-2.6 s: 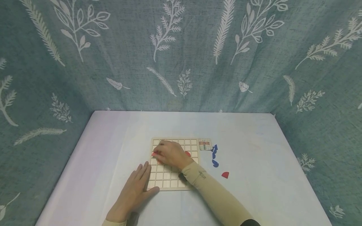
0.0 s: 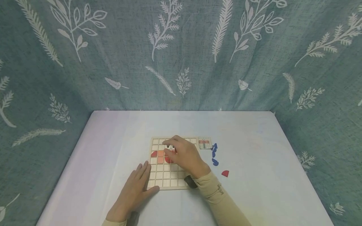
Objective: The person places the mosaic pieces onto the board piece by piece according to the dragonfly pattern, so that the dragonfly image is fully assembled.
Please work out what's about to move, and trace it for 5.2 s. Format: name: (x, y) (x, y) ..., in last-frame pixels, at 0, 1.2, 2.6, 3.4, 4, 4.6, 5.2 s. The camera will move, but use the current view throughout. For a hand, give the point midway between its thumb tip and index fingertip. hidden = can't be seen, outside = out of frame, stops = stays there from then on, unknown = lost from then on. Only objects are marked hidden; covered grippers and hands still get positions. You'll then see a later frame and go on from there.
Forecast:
red quarter-circle tile: (225, 173) hidden (225, 174) (224, 172) (215, 170) (200, 162) (183, 155)
right hand: (160, 146) (198, 146) (220, 174) (220, 171) (210, 170) (196, 163) (180, 156)

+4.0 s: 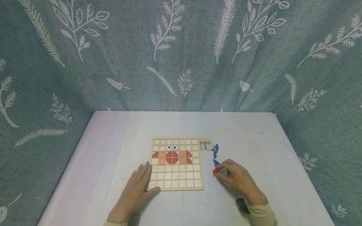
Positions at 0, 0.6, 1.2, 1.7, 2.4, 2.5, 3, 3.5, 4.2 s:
red quarter-circle tile: (216, 171) (201, 163) (185, 156) (174, 152) (160, 153) (158, 154) (156, 158) (154, 162) (153, 163)
right hand: (212, 171) (197, 164) (182, 157) (170, 153) (156, 154) (155, 155) (150, 157) (150, 161) (150, 161)

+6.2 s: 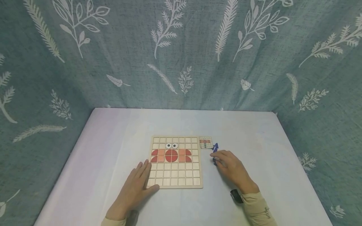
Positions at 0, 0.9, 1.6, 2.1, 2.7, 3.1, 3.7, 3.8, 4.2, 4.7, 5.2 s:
blue semicircle tile: (214, 161) (214, 160) (214, 162) (215, 160) (211, 159) (207, 159) (201, 159) (199, 159) (183, 160) (170, 164) (168, 165)
right hand: (208, 158) (209, 160) (208, 162) (210, 161) (207, 160) (202, 159) (195, 160) (193, 159) (179, 160) (166, 163) (164, 164)

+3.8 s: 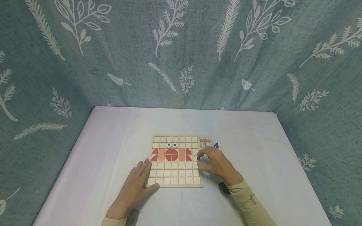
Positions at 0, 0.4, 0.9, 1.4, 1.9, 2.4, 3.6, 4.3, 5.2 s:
blue semicircle tile: (199, 158) (184, 159) (171, 163) stops
right hand: (194, 159) (179, 159) (166, 163) (164, 163) (165, 165) (166, 162) (209, 163) (207, 168) (205, 169)

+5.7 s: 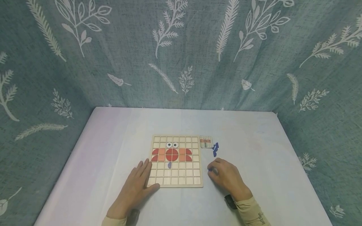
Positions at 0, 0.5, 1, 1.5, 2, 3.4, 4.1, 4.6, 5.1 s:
blue semicircle tile: (210, 169) (210, 166) (208, 162) (200, 159) (190, 157) (174, 165) stops
right hand: (204, 170) (204, 166) (202, 162) (195, 160) (184, 158) (169, 166) (168, 165) (168, 166) (184, 154)

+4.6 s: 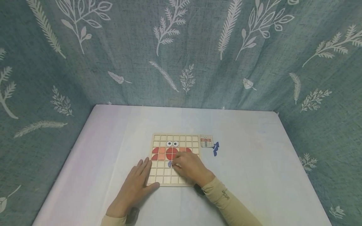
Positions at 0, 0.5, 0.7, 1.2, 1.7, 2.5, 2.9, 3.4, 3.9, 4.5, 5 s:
small blue tile: (216, 148) (216, 148) (216, 147) (216, 147) (215, 146) (216, 146) (211, 155) (212, 158) (211, 157) stops
right hand: (168, 165) (184, 154) (195, 149) (208, 145) (206, 144) (209, 146) (206, 156) (207, 158) (207, 158) (206, 158) (204, 156)

